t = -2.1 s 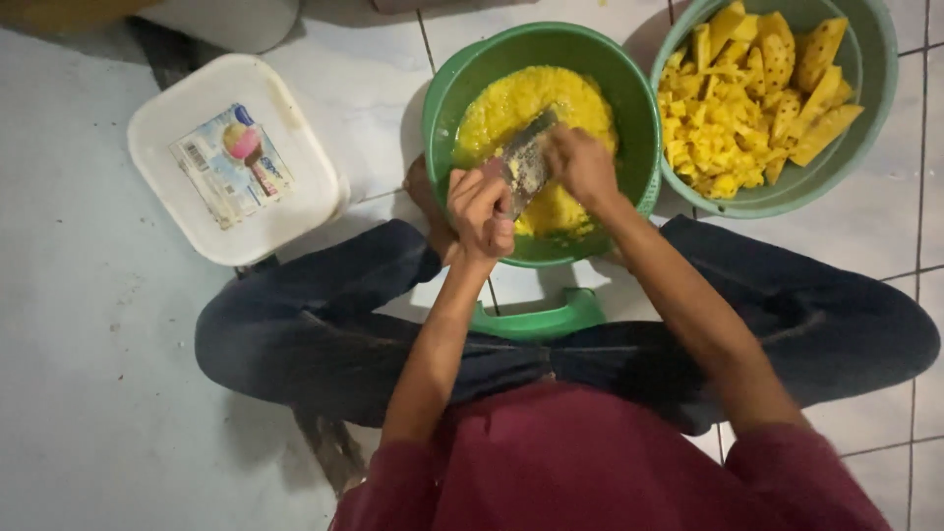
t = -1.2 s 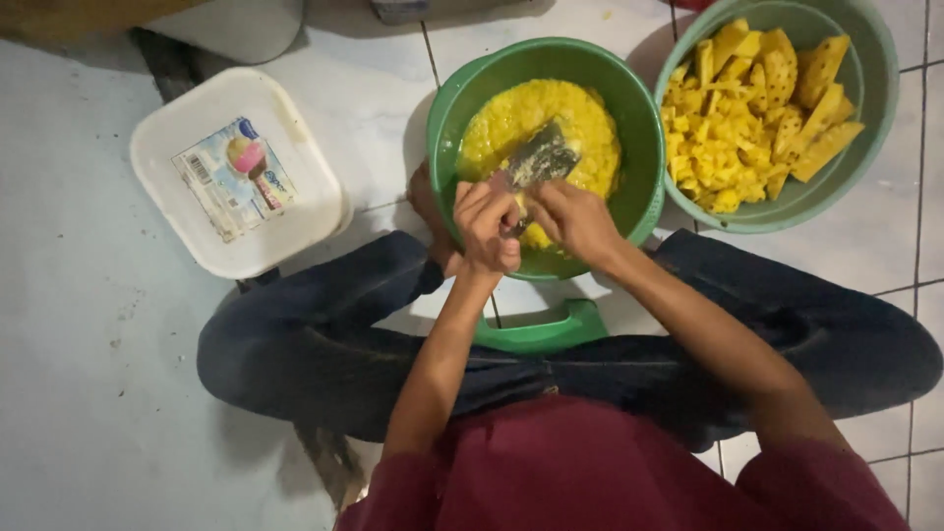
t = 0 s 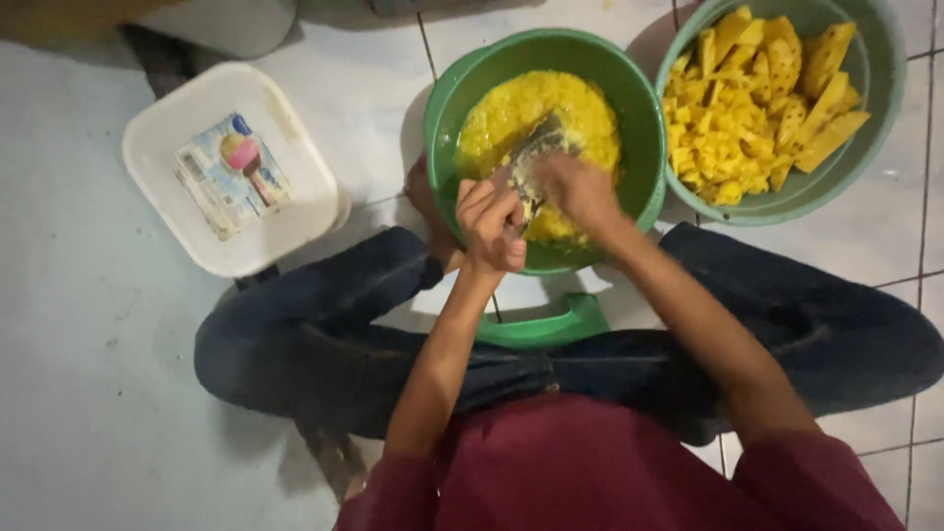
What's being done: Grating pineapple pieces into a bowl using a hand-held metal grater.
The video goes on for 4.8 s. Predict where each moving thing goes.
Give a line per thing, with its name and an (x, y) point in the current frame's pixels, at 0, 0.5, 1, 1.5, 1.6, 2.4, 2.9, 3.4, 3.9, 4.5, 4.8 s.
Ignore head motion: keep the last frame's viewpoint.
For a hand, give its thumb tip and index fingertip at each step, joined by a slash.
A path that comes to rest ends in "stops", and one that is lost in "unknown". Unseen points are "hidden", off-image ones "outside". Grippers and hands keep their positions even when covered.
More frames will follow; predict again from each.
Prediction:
small pineapple piece: hidden hidden (542, 161) (542, 162) (542, 162) (540, 163) (595, 212) (583, 188) (568, 158) hidden hidden
left hand: (528, 253)/(509, 231) (532, 250)/(510, 230) (534, 241)/(513, 226) (533, 239)/(513, 228) (535, 237)/(516, 223) (512, 219)/(509, 182) (517, 210)/(516, 169) (527, 166)/(523, 147) (529, 170)/(534, 159) (524, 179)/(530, 158) (512, 178)/(523, 155)
right hand: (542, 172)/(543, 168) (572, 136)/(581, 135) (546, 168)/(542, 150) (541, 191)/(549, 186) (594, 155)/(599, 155) (548, 176)/(554, 167) (590, 209)/(594, 194) (581, 197)/(575, 180) (568, 152)/(566, 144) (568, 140)/(572, 137) (562, 151)/(569, 146)

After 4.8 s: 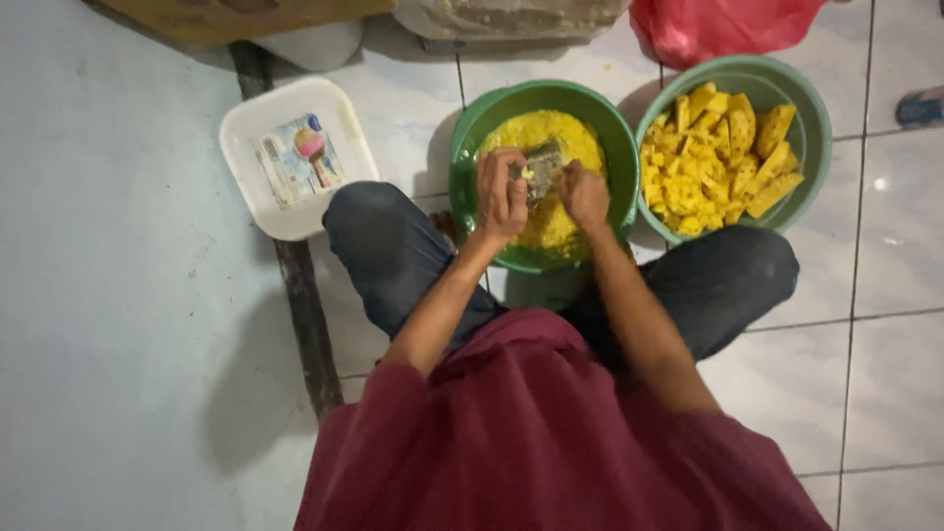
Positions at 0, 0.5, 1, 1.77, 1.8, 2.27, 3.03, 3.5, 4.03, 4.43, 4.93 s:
flat metal hand grater: (537, 173) (535, 174) (536, 174) (534, 175) (535, 176) (538, 182) (561, 169) (548, 178) (536, 188) (522, 182) (529, 185)
left hand: (516, 181)/(526, 168) (513, 183)/(520, 164) (522, 191)/(525, 174) (531, 204)/(530, 183) (530, 203)/(530, 182) (533, 199)/(534, 179) (543, 185)/(545, 173) (531, 199)/(528, 182) (521, 200)/(524, 189) (514, 197)/(516, 188) (515, 207)/(516, 195)
right hand: (560, 174)/(566, 171) (570, 174)/(572, 171) (562, 176)/(565, 172) (557, 166)/(563, 165) (557, 167)/(562, 165) (558, 180)/(566, 175) (619, 271)/(650, 292) unknown

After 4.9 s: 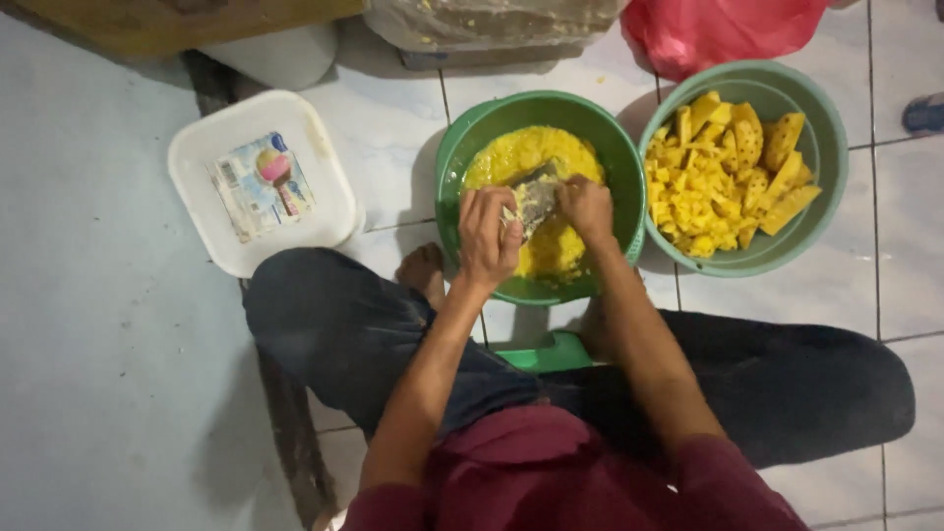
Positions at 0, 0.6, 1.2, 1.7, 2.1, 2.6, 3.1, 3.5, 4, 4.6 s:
small pineapple piece: (539, 190) (544, 187) (512, 206) hidden hidden hidden hidden (509, 212) (540, 182) (507, 216)
left hand: (517, 227)/(515, 213) (503, 225)/(505, 213) (498, 210)/(504, 197) (496, 211)/(501, 195) (498, 210)/(502, 195) (503, 212)/(514, 194) (511, 221)/(508, 200) (501, 200)/(504, 192) (506, 203)/(506, 155) (501, 230)/(466, 145)
right hand: (556, 190)/(559, 184) (548, 175)/(552, 175) (527, 194)/(530, 197) (544, 181)/(550, 177) (544, 183)/(554, 184) (534, 180)/(543, 188) (508, 211)/(515, 206) (520, 199)/(525, 202) (535, 181)/(532, 165) (534, 215)/(504, 210)

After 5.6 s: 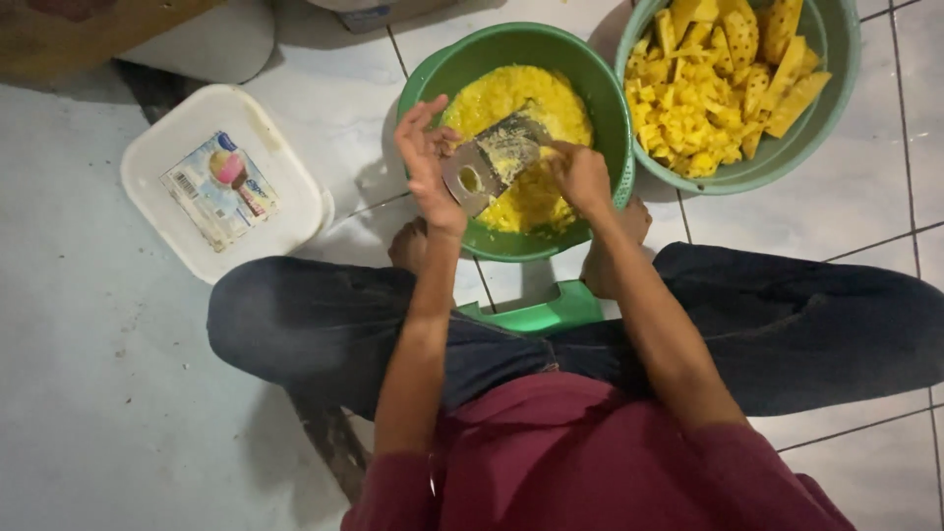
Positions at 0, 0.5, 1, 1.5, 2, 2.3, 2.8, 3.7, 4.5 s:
flat metal hand grater: (494, 162) (485, 173) (497, 161) (502, 152) (510, 158) (510, 164) (503, 146) (503, 144) (491, 153)
small pineapple piece: (549, 153) (468, 139) (540, 153) (538, 136) (535, 149) (551, 142) (554, 155) (564, 140) hidden
left hand: (415, 184)/(427, 110) (382, 169)/(407, 112) (448, 151)/(431, 116) (459, 163)/(477, 190) (537, 220)/(520, 197) (512, 220)/(492, 198) (501, 211)/(484, 186) (490, 187)/(481, 182) (481, 199)/(472, 196)
right hand: (551, 156)/(551, 140) (486, 148)/(465, 128) (544, 157)/(538, 140) (536, 140)/(536, 134) (532, 139)/(532, 133) (551, 130)/(553, 127) (553, 155)/(553, 153) (553, 127)/(548, 136) (507, 130)/(515, 123)

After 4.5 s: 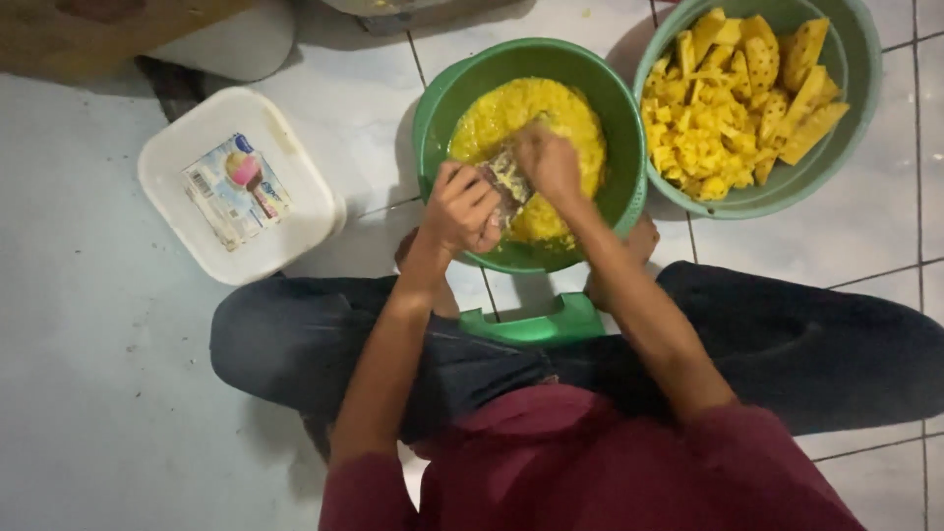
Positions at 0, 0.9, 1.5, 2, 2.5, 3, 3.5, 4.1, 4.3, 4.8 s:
left hand: (496, 221)/(486, 216) (497, 225)/(484, 219) (492, 232)/(484, 222) (502, 239)/(486, 220) (493, 229)/(484, 222) (491, 227)/(481, 222) (494, 225)/(485, 222) (496, 231)/(485, 224) stops
right hand: (523, 148)/(531, 140) (506, 167)/(510, 162) (519, 152)/(531, 146) (510, 163)/(515, 161) (540, 152)/(548, 151) (545, 164)/(552, 165) (559, 141)/(567, 144) (529, 156)/(540, 165) (524, 154)/(537, 162) (546, 145)/(552, 151)

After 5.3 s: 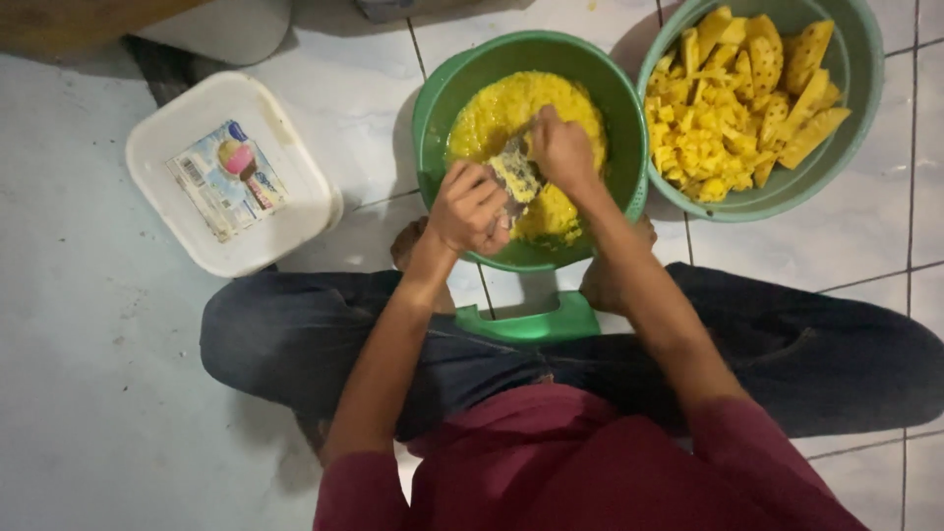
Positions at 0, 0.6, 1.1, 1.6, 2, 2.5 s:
left hand: (508, 216)/(495, 208) (512, 218)/(499, 203) (508, 216)/(498, 205) (512, 220)/(499, 210) (524, 226)/(506, 206) (520, 238)/(500, 204)
right hand: (539, 118)/(544, 125) (535, 121)/(547, 127) (536, 138)/(544, 139) (540, 145)/(553, 145) (541, 122)/(552, 124) (532, 129)/(542, 120)

